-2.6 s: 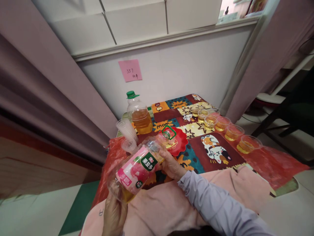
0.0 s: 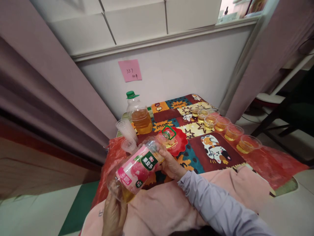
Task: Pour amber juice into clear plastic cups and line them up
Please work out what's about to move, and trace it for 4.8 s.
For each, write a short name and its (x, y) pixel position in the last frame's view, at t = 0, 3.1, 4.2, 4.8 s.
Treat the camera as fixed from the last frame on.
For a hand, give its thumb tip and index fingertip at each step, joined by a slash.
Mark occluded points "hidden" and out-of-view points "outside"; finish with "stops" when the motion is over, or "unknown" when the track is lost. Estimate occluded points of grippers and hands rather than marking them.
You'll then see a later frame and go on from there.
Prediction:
large juice bottle with pink label: (137, 168) (138, 169) (129, 180) (133, 177)
left hand: (116, 181)/(119, 174) (113, 184)/(118, 176) (120, 206)/(112, 183) (120, 210)/(112, 183)
right hand: (158, 149)/(153, 144) (157, 151)/(153, 145) (134, 195)/(137, 155) (169, 138)/(171, 127)

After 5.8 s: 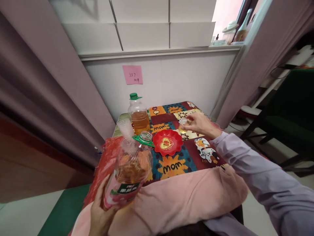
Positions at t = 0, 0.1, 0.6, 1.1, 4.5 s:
clear plastic cup: (184, 125) (193, 123) (210, 133) stops
right hand: (182, 126)/(186, 122) (190, 126)/(194, 121) (207, 134)/(211, 128) (205, 135)/(211, 131) (121, 144)/(125, 143)

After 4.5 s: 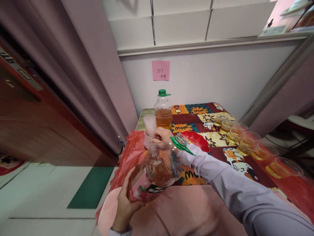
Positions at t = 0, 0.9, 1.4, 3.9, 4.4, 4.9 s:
large juice bottle with pink label: (156, 172) (153, 170) (153, 169) (159, 168) (159, 169) (161, 166)
clear plastic cup: (151, 142) (191, 141) stops
left hand: (143, 202)/(133, 170) (141, 198)/(132, 168) (142, 194)/(133, 168) (146, 178)/(138, 165) (143, 181)/(139, 167) unknown
right hand: (148, 138)/(151, 137) (193, 143)/(193, 144) (195, 142)/(195, 136) (182, 159)/(176, 143) (181, 159)/(175, 145) (183, 155)/(175, 146)

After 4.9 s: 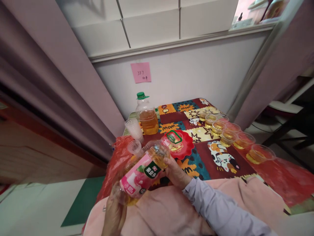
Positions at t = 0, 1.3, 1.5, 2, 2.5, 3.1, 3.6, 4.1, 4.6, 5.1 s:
right hand: (162, 158)/(158, 149) (165, 155)/(156, 151) (165, 155)/(157, 151) (166, 155)/(157, 150) stops

